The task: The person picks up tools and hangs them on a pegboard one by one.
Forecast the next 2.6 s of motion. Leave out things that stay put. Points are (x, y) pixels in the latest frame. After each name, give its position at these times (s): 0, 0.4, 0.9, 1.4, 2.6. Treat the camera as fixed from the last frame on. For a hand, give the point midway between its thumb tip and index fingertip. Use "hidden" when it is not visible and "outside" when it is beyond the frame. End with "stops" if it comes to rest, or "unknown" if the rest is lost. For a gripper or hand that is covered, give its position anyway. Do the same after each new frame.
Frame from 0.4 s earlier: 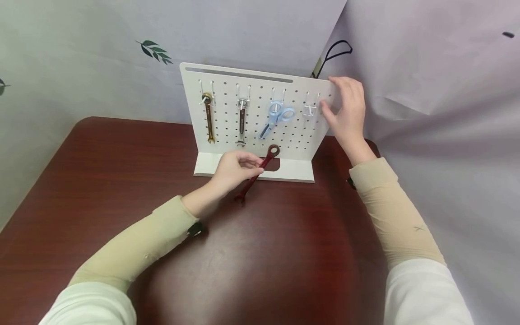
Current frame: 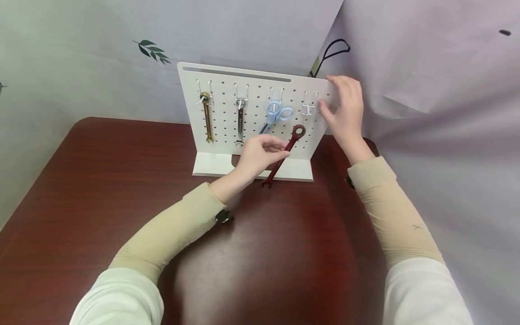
red combination wrench: (284, 157) (295, 145) (295, 142) (298, 135) (299, 128)
left hand: (285, 149) (297, 136) (297, 133) (299, 127) (293, 128)

